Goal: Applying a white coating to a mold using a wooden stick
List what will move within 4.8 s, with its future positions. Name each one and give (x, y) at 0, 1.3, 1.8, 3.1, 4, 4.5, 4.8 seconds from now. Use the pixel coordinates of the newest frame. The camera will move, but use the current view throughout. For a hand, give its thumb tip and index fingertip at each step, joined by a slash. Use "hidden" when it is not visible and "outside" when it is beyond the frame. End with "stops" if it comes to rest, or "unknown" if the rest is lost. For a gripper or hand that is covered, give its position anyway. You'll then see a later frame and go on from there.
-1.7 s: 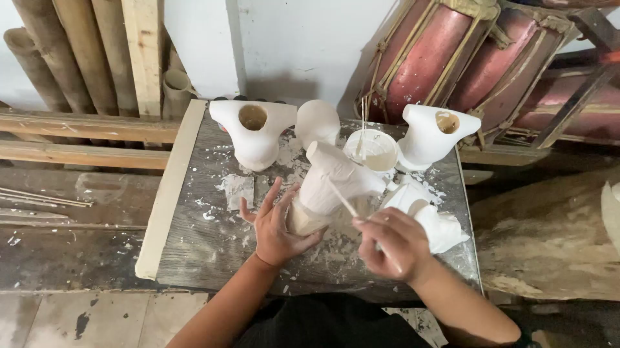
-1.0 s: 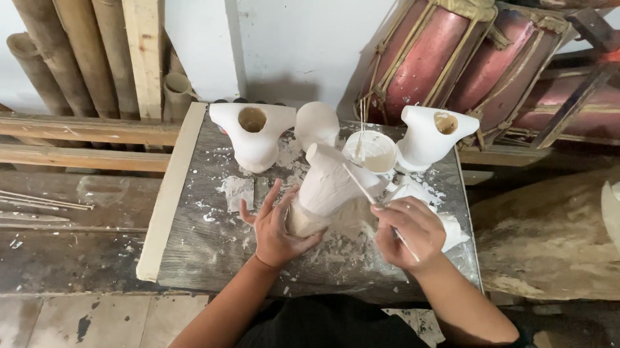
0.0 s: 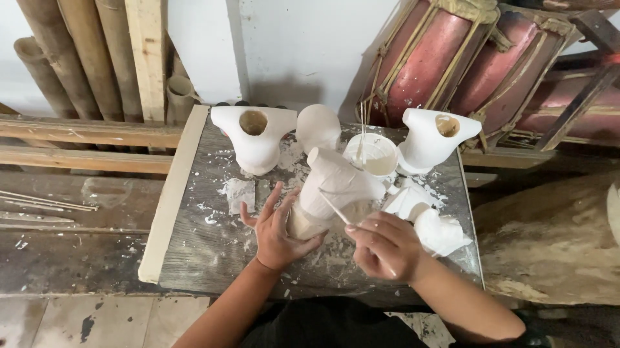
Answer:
thin wooden stick: (357, 232) (377, 205) (355, 221) (363, 210) (378, 199) (369, 200) (373, 197)
right hand: (359, 236)/(350, 239) (376, 210)/(368, 210) (356, 226)/(346, 225) (367, 213)/(355, 211) (377, 202)/(368, 198) (370, 205)/(359, 199) (373, 199)/(362, 195)

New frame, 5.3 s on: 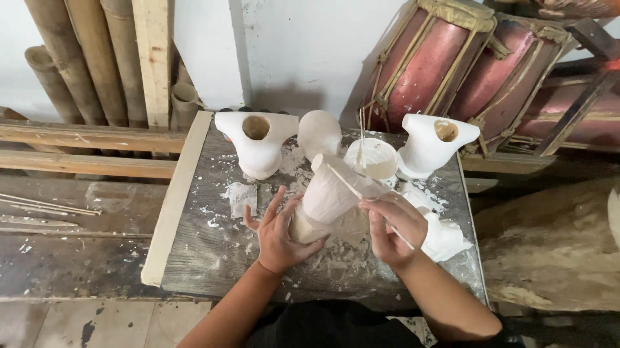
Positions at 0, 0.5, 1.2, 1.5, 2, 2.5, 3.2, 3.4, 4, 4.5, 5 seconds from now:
thin wooden stick: (371, 207) (396, 160) (377, 205) (369, 221) (378, 219) (352, 237) (374, 222) (369, 230) (381, 220) (397, 216) (394, 201)
right hand: (369, 209)/(359, 204) (406, 154)/(401, 158) (380, 204)/(370, 200) (363, 219)/(357, 217) (371, 220)/(364, 216) (347, 238)/(343, 239) (370, 222)/(362, 220) (363, 228)/(357, 227) (377, 221)/(370, 220) (394, 221)/(384, 214) (400, 200)/(387, 198)

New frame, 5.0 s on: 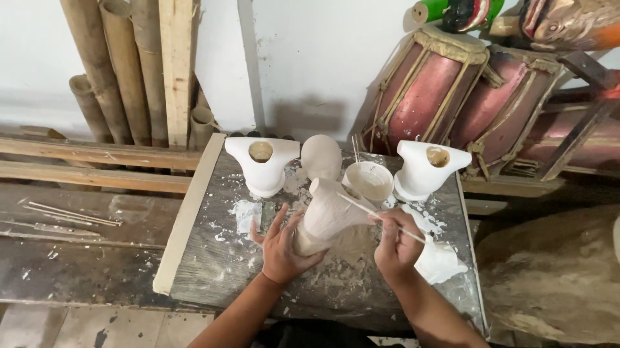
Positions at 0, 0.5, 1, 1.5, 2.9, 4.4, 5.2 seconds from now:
thin wooden stick: (382, 218) (395, 210) (394, 208) (399, 200) (358, 248) (351, 263) (347, 260)
right hand: (387, 218)/(376, 216) (385, 200)/(395, 208) (390, 214)/(392, 209) (396, 200)/(399, 196) (346, 242)/(344, 245) (338, 258)/(337, 263) (336, 250)/(333, 255)

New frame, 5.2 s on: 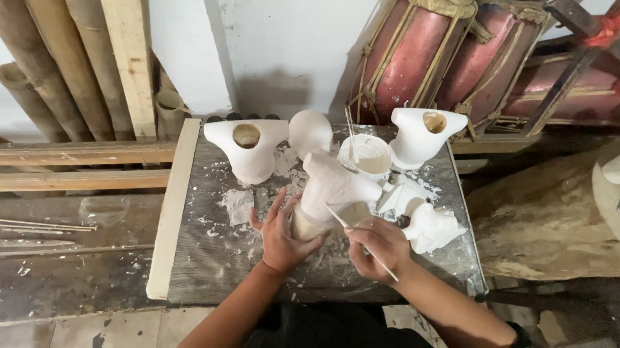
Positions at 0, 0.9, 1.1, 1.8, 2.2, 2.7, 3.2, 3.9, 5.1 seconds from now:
thin wooden stick: (361, 243) (385, 204) (374, 225) (386, 210) (386, 209) (377, 230) (368, 240) (353, 249) (342, 241)
right hand: (349, 234)/(346, 240) (376, 198)/(372, 204) (362, 216)/(361, 220) (377, 204)/(371, 209) (376, 204)/(373, 206) (365, 226)/(363, 228) (356, 231)/(352, 235) (343, 244)/(342, 250) (330, 234)/(330, 240)

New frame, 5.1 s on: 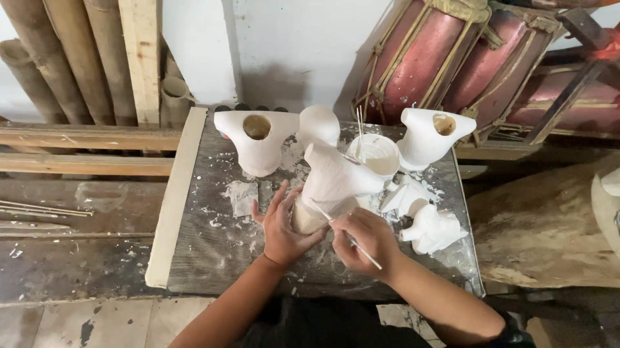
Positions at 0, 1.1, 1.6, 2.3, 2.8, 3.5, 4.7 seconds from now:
thin wooden stick: (346, 234) (346, 234) (368, 227) (357, 228) (356, 214) (398, 205) (389, 138)
right hand: (335, 227)/(334, 233) (332, 225)/(332, 231) (356, 224)/(354, 225) (344, 222)/(344, 223) (345, 210)/(342, 213) (384, 196)/(385, 193) (382, 146)/(382, 144)

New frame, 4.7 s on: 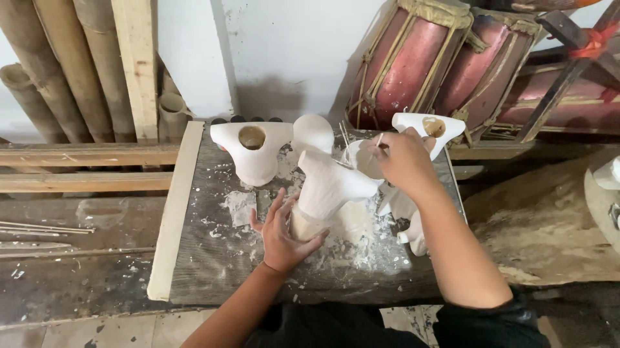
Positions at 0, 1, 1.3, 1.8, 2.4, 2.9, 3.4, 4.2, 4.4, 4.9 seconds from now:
thin wooden stick: (379, 143) (426, 149) (394, 203) (379, 217) (366, 229) (345, 244) (360, 229) (360, 224) (342, 242) (347, 245)
right hand: (373, 151)/(373, 149) (461, 145)/(445, 144) (408, 206)/(419, 202) (379, 218)/(390, 231) (367, 235)/(376, 247) (345, 250)/(355, 263) (360, 234)/(370, 249) (358, 227)/(369, 244) (341, 248)/(349, 260) (349, 251)/(357, 263)

